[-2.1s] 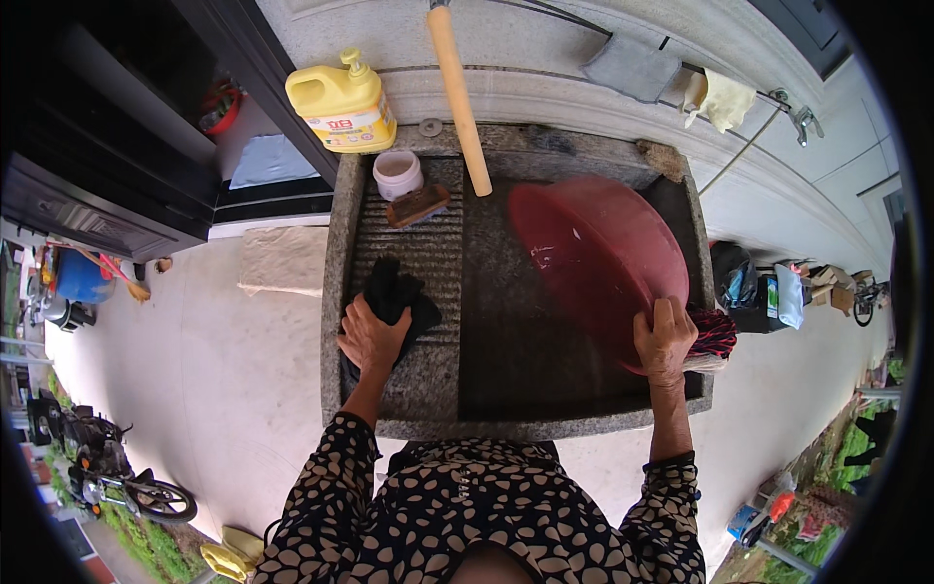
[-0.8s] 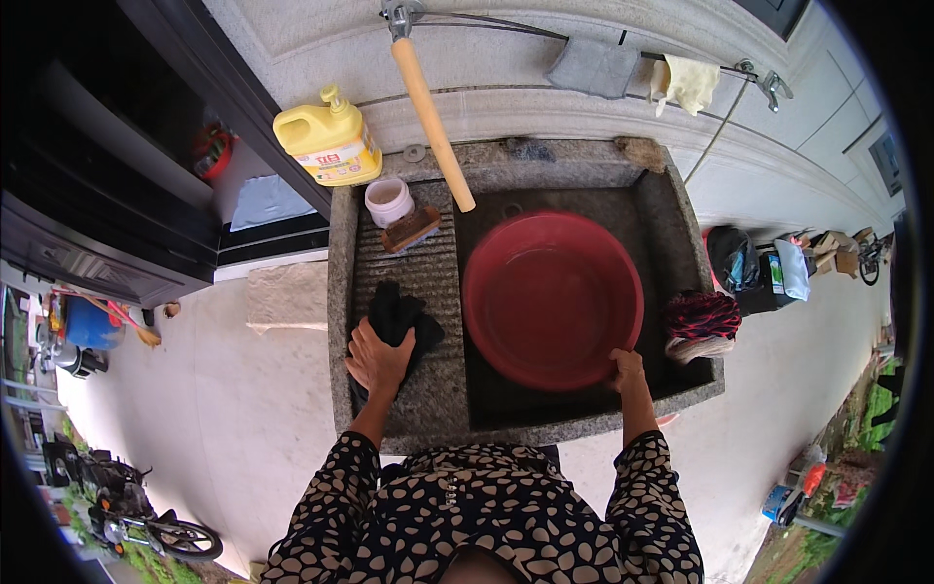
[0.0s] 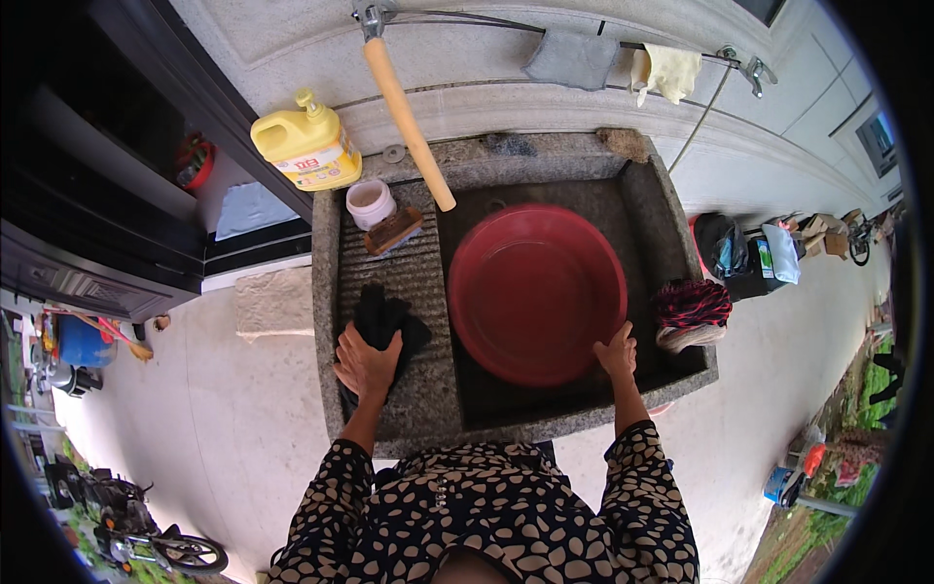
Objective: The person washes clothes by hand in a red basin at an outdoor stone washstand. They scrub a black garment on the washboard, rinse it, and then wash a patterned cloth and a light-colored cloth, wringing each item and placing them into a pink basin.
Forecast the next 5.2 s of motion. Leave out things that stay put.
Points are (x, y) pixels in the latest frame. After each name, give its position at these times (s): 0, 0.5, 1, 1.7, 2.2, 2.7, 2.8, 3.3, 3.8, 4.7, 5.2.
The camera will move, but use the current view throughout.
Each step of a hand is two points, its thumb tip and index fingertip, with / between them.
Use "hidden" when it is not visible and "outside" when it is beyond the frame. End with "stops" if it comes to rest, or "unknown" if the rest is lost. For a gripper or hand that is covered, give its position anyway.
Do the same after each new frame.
red plastic basin: (537, 295) (516, 289) (516, 289) (538, 285) stops
right hand: (600, 347)/(622, 326) (408, 72)/(410, 25) (422, 14)/outside (494, 371)/(489, 344) (497, 369)/(492, 352) (498, 369)/(494, 353) stops

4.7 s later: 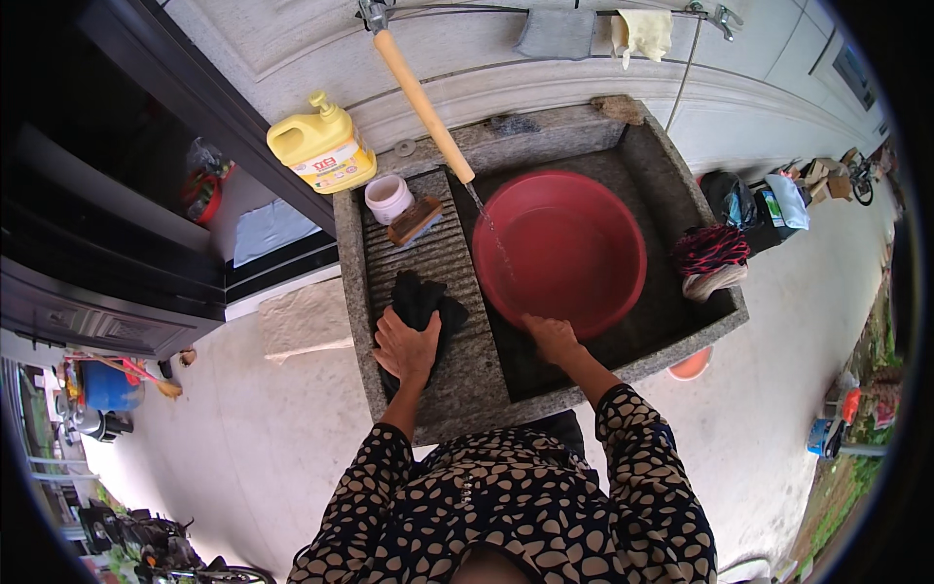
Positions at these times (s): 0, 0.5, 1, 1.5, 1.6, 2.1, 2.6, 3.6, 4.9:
right hand: (539, 340)/(530, 324) (540, 339)/(530, 321) (539, 340)/(530, 322) (541, 341)/(531, 321) (540, 340)/(531, 322) (540, 338)/(532, 324) (539, 338)/(531, 323) (539, 339)/(529, 318) (528, 456)/(530, 451)

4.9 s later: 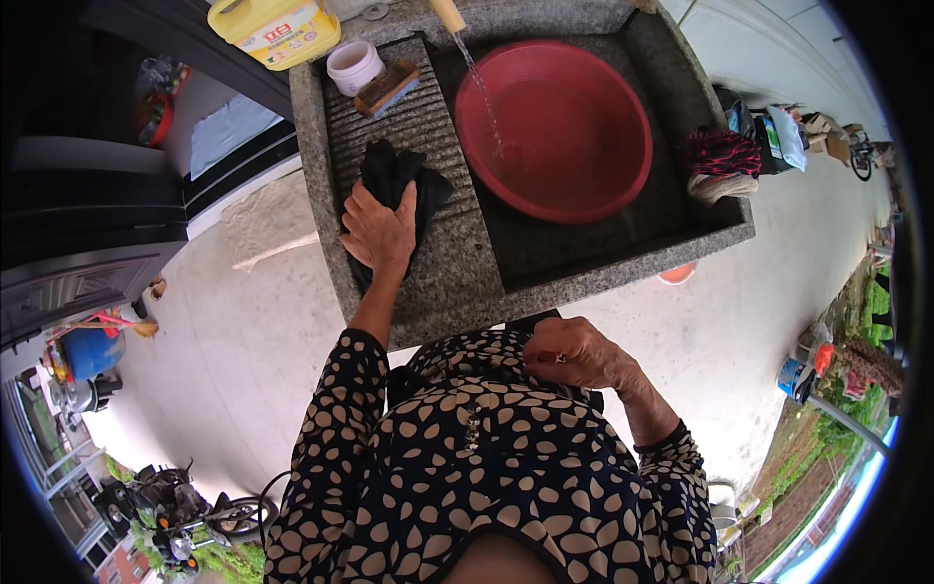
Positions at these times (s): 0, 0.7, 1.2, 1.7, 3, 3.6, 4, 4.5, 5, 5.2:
black garment: (400, 193) (400, 193) (400, 193) (405, 192) (434, 235) (425, 211) (428, 217) (531, 152) (553, 169) (547, 175)
left hand: (411, 187)/(357, 187) (413, 191)/(362, 188) (412, 191)/(361, 189) (417, 199)/(364, 184) (404, 200)/(401, 209) (386, 166)/(379, 188) (380, 190)/(406, 183) (473, 146)/(476, 121) (527, 182)/(504, 167) (529, 196)/(516, 178)
right hand: (531, 361)/(534, 355) (522, 371)/(526, 368) (521, 374)/(528, 371) (500, 261)/(491, 240) (425, 183)/(438, 179) (406, 154)/(429, 157) (440, 228)/(458, 189) (636, 134)/(636, 132) (617, 147)/(621, 133) (607, 158)/(608, 138)

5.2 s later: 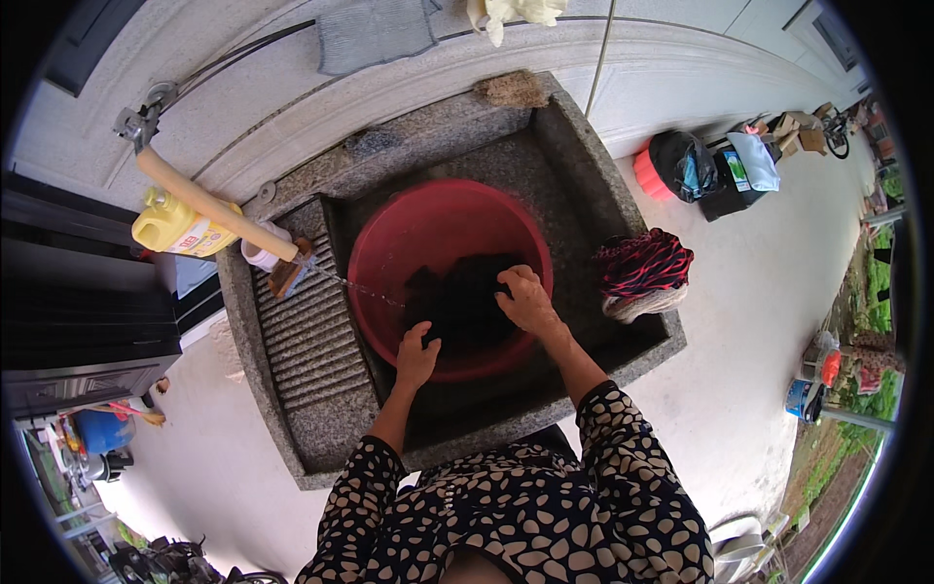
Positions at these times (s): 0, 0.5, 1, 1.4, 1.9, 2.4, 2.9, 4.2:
black garment: (464, 302) (511, 277) stops
red and black patterned cloth: (645, 264) (645, 264) (661, 268) (525, 267) (413, 309) (413, 309) (415, 304) (437, 324)
light beige cloth: (645, 302) (645, 302) (661, 321) (554, 313) (362, 326) stops
left hand: (433, 343)/(421, 325) (531, 306)/(509, 270) (640, 319)/(627, 272) (527, 319)/(478, 282) (463, 369)/(434, 337) (484, 409)/(473, 371) (472, 394)/(453, 365) (438, 384)/(422, 368)
right hand: (499, 297)/(499, 274) (696, 255)/(687, 262) (680, 269)/(686, 249) (560, 267)/(563, 238) (192, 181)/(169, 137) (160, 97)/(148, 86) (445, 327)/(423, 302) (457, 278)/(450, 269)

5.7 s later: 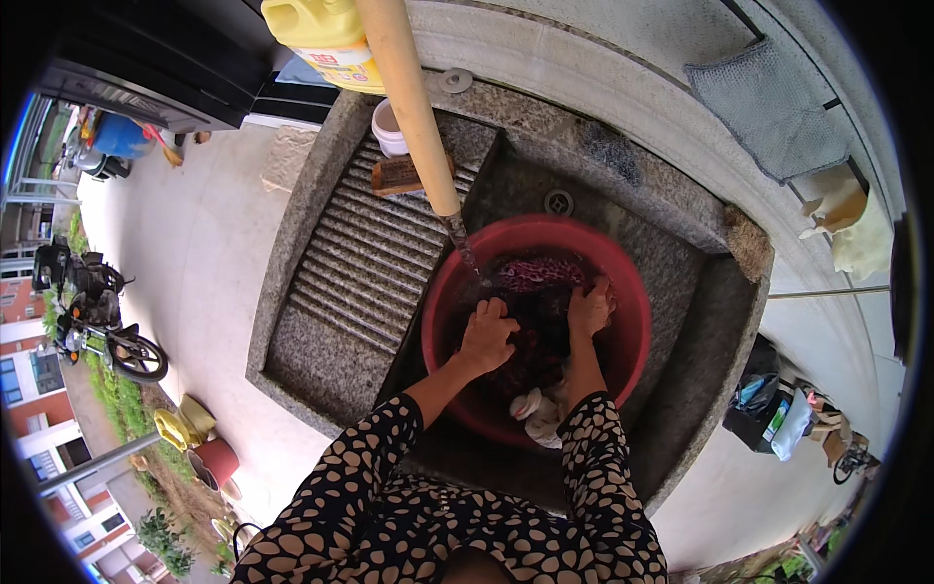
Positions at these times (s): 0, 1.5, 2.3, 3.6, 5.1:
red and black patterned cloth: (528, 343) (569, 367) stops
purple patterned cloth: (537, 274) (556, 278) (543, 287) (502, 287) (540, 293)
left hand: (521, 342)/(520, 322) (503, 275)/(503, 276) (488, 274)/(484, 265) (475, 272)/(499, 283) (495, 329)/(501, 320)
right hand: (570, 291)/(583, 275) (553, 287)/(564, 282) (586, 299)/(607, 291) (505, 303)/(503, 290) (559, 274)/(567, 265)

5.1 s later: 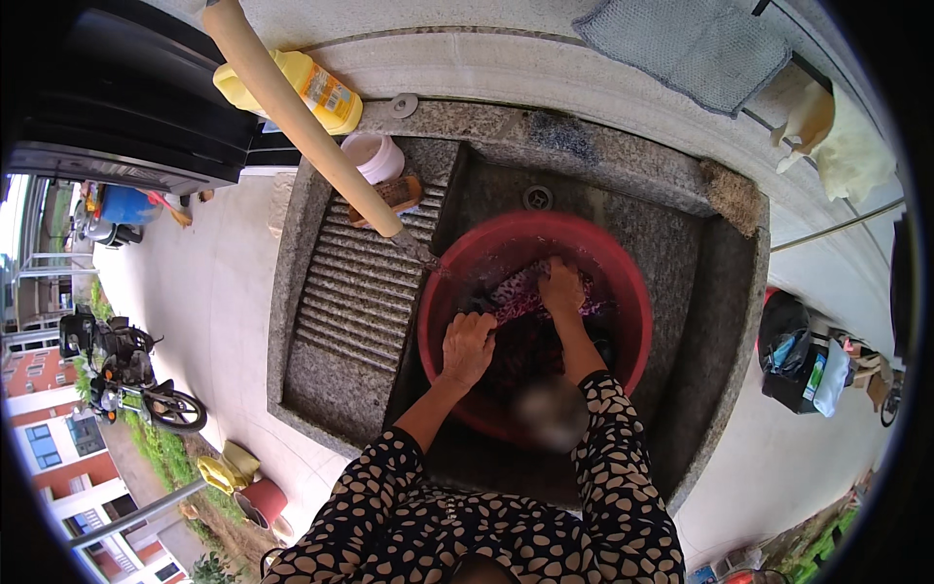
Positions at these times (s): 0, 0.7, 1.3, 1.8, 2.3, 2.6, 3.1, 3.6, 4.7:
purple patterned cloth: (528, 292) (525, 289) (507, 306) (500, 341) (510, 338) (544, 290) (528, 326) (500, 349) (508, 357)
left hand: (489, 335)/(492, 326) (476, 322)/(473, 306) (483, 305)/(496, 287) (465, 304)/(497, 306) (502, 322)/(513, 322) (485, 325)/(485, 318) (507, 315)/(520, 326) (489, 332)/(503, 334) (508, 369)/(521, 341)
right hand: (547, 269)/(553, 258) (583, 272)/(586, 263) (446, 364)/(467, 369) (543, 302)/(531, 304) (530, 295)/(537, 295) (568, 296)/(581, 276) (532, 356)/(528, 335) (401, 60)/outside (524, 320)/(521, 300)

